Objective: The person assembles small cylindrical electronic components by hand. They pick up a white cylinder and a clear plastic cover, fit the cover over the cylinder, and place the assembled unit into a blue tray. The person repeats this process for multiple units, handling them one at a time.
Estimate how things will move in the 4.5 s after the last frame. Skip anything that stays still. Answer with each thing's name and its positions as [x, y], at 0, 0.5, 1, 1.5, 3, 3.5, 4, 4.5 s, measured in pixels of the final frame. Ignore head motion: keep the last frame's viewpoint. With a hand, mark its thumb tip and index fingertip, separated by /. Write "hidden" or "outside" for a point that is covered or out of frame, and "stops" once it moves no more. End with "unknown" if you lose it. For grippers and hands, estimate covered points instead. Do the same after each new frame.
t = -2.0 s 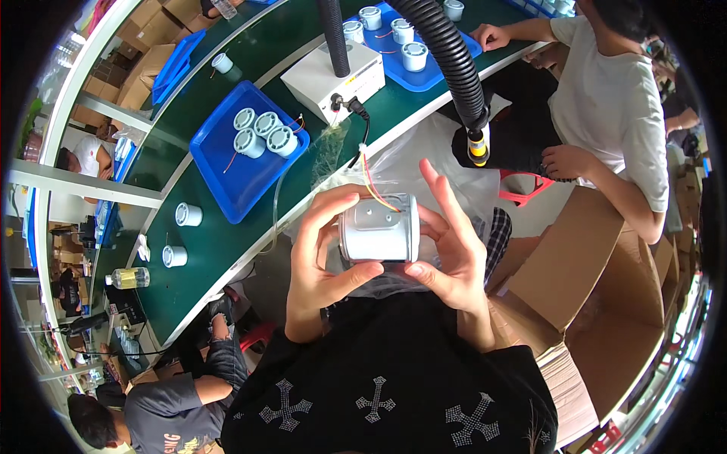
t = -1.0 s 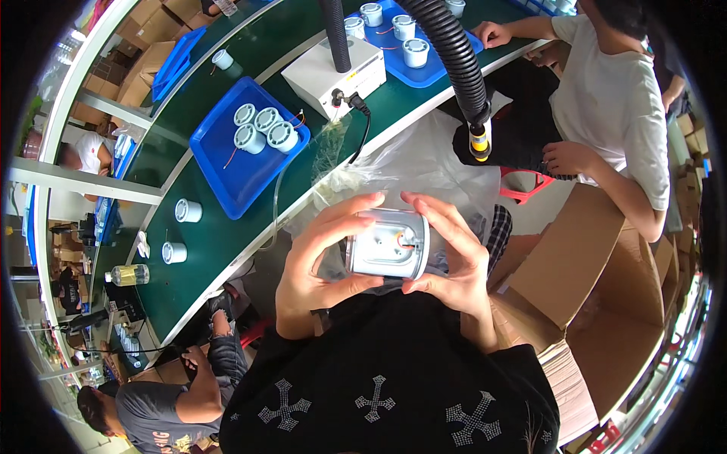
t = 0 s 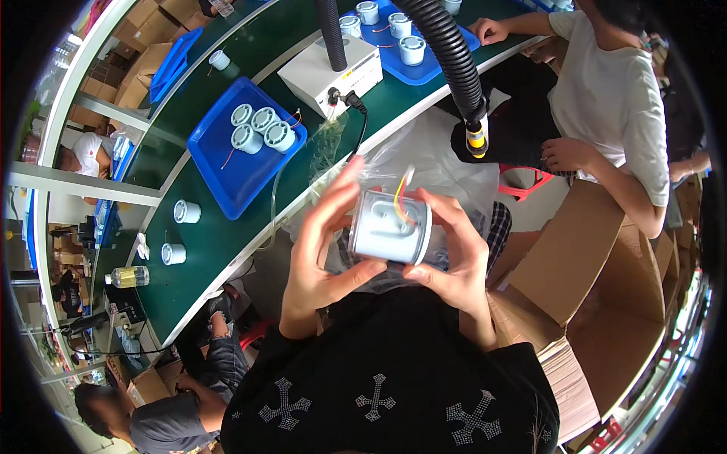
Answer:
white wired cylinder with clear cover fitted: [391, 228] [396, 216] [395, 216] [390, 218] [426, 228] [417, 220] [217, 202] [215, 220]
left hand: [389, 268]/[358, 193] [405, 253]/[378, 185] [394, 248]/[376, 189] [404, 248]/[371, 186] [426, 260]/[411, 205] [420, 250]/[397, 203] [212, 207]/[210, 209] [208, 234]/[203, 229]
right hand: [400, 281]/[420, 196] [433, 218]/[408, 216] [422, 236]/[408, 229] [428, 214]/[386, 217] [463, 223]/[418, 188] [439, 203]/[412, 189] [420, 191]/[408, 179] [402, 193]/[394, 186]

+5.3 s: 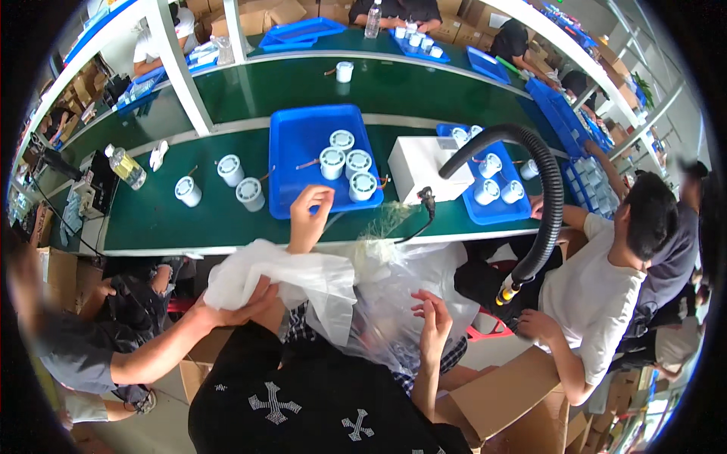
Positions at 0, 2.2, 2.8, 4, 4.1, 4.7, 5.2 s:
left hand: [331, 195]/[331, 192] [347, 292]/[349, 286] [366, 292]/[374, 279] [355, 266]/[354, 240] [351, 266]/[350, 240] [336, 266]/[334, 241] [314, 270]/[315, 248]
right hand: [427, 302]/[422, 291] [362, 322]/[366, 323] [531, 413]/[519, 418] [474, 402]/[469, 409] [474, 403]/[469, 409] [474, 403]/[469, 410] [491, 410]/[483, 417]

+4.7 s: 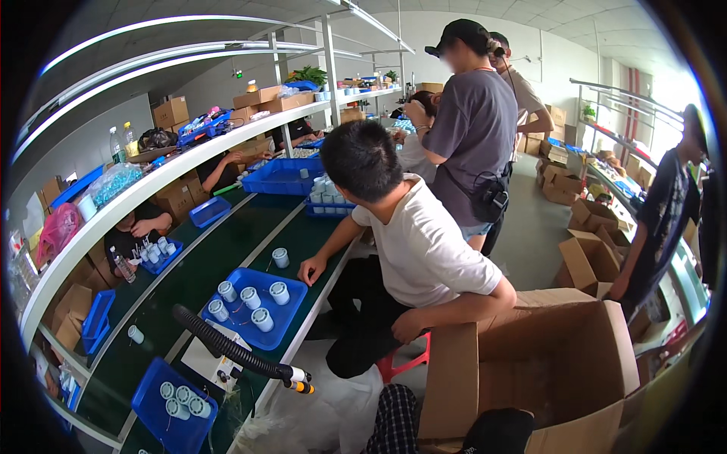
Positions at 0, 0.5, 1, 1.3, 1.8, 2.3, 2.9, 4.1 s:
clear plastic cover: hidden hidden [407, 413] [341, 430] [339, 453] [287, 448] [294, 431] [282, 449]
small clear plastic wrapper: hidden hidden [406, 410] [328, 423] [312, 422] hidden hidden hidden
left hand: outside/[233, 448] outside [373, 432]/[390, 423] [330, 422]/[346, 414] [325, 439]/[345, 435] [274, 445]/[281, 438] [278, 429]/[294, 422] [266, 446]/[278, 440]
right hand: [481, 385]/[486, 390] [490, 376]/[495, 383] [416, 410]/[416, 403] [344, 429]/[344, 414] [334, 426]/[334, 414] [306, 433]/[308, 425] [295, 428]/[294, 425] [299, 424]/[299, 419]

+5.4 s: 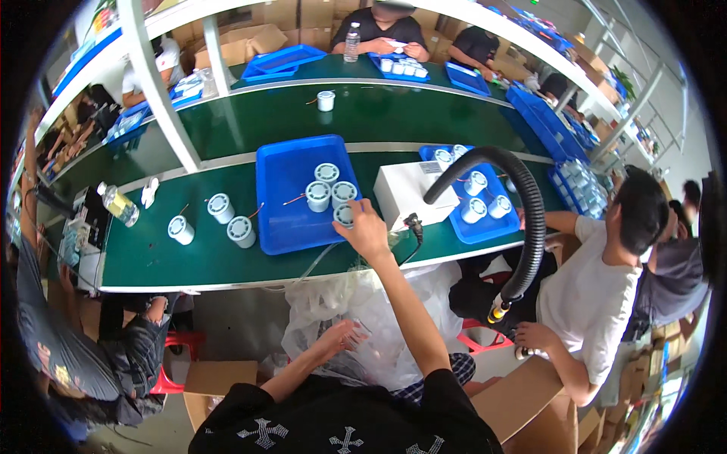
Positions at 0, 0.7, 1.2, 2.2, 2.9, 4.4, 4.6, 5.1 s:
white cylinder with wires: [345, 216] [429, 323] [400, 326] [413, 326] [413, 328] [428, 356] [431, 356] [433, 350]
clear plastic cover: [351, 336] [372, 308] [370, 293] [405, 321] [408, 325] [426, 351] [429, 353] [432, 346]
left hand: [349, 320]/[360, 326] [363, 299]/[378, 297] [357, 281]/[378, 270] [401, 342]/[416, 294] [406, 346]/[419, 293] [402, 390]/[424, 313] [405, 386]/[425, 309] [404, 382]/[424, 313]
right hand: [338, 224]/[354, 205] [443, 325]/[439, 311] [401, 351]/[407, 328] [396, 356]/[443, 307] [402, 358]/[439, 316] [402, 379]/[447, 309] [407, 383]/[454, 319] [409, 371]/[463, 326]

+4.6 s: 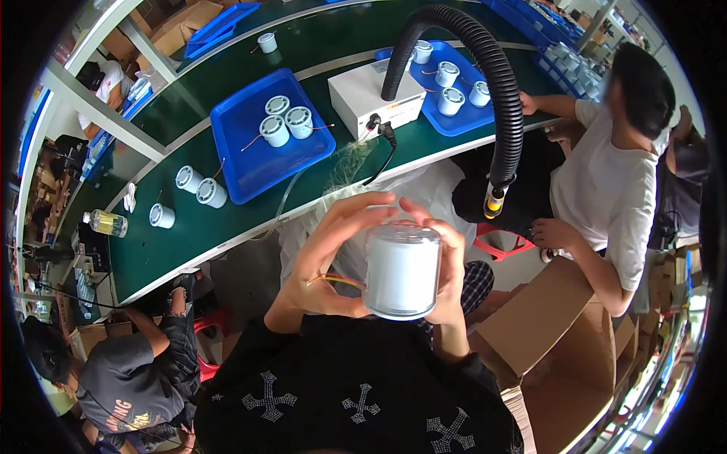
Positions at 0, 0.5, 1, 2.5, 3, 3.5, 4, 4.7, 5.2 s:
white cylinder with wires: [401, 274] [404, 265] [401, 267] [403, 250] [414, 233] [411, 236] [415, 234] stops
clear plastic cover: [401, 269] [405, 260] [402, 263] [403, 246] [410, 230] [407, 234] [411, 232] [410, 233] [405, 228]
left hand: [378, 316]/[381, 213] [380, 311]/[376, 219] [386, 303]/[384, 219] [398, 285]/[370, 215] [409, 279]/[383, 186] [405, 273]/[390, 194] [406, 270]/[396, 197] [407, 268]/[397, 199] [401, 261]/[389, 197]
right hand: [386, 312]/[426, 221] [391, 296]/[442, 228] [391, 298]/[436, 233] [424, 288]/[447, 217] [408, 274]/[450, 216] [412, 276]/[453, 210] [416, 271]/[457, 211] [417, 272]/[455, 210] [421, 267]/[461, 207]

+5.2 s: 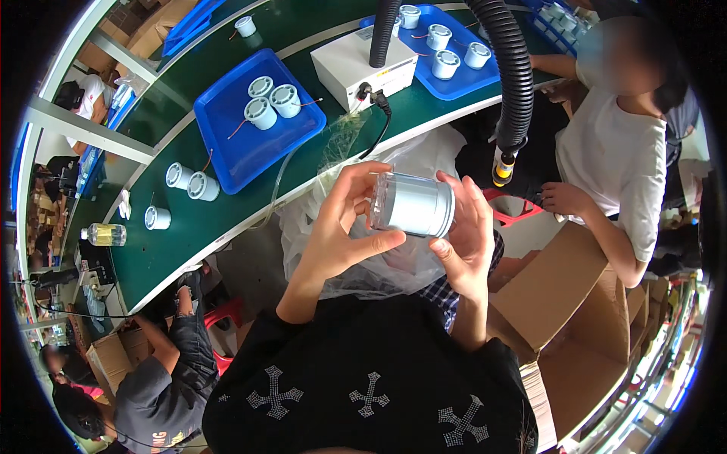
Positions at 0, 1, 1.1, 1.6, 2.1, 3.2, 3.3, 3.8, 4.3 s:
white cylinder with wires: [420, 205] [445, 211] [447, 210] [453, 212] [429, 216] [425, 215] [426, 215] [437, 219] [454, 273]
clear plastic cover: [407, 203] [402, 199] [401, 199] [401, 199] [426, 214] [421, 212] [422, 213] [413, 205] [407, 196]
left hand: [405, 241]/[386, 170] [404, 235]/[384, 164] [403, 236]/[383, 165] [403, 235]/[383, 162] [423, 248]/[408, 178] [421, 250]/[407, 168] [423, 252]/[408, 168] [414, 247]/[395, 162] [399, 229]/[394, 166]
right hand: [428, 245]/[467, 176] [453, 250]/[495, 180] [455, 250]/[496, 180] [460, 250]/[499, 182] [439, 257]/[477, 187] [418, 262]/[462, 197] [418, 264]/[462, 197] [430, 261]/[469, 198] [479, 292]/[452, 227]

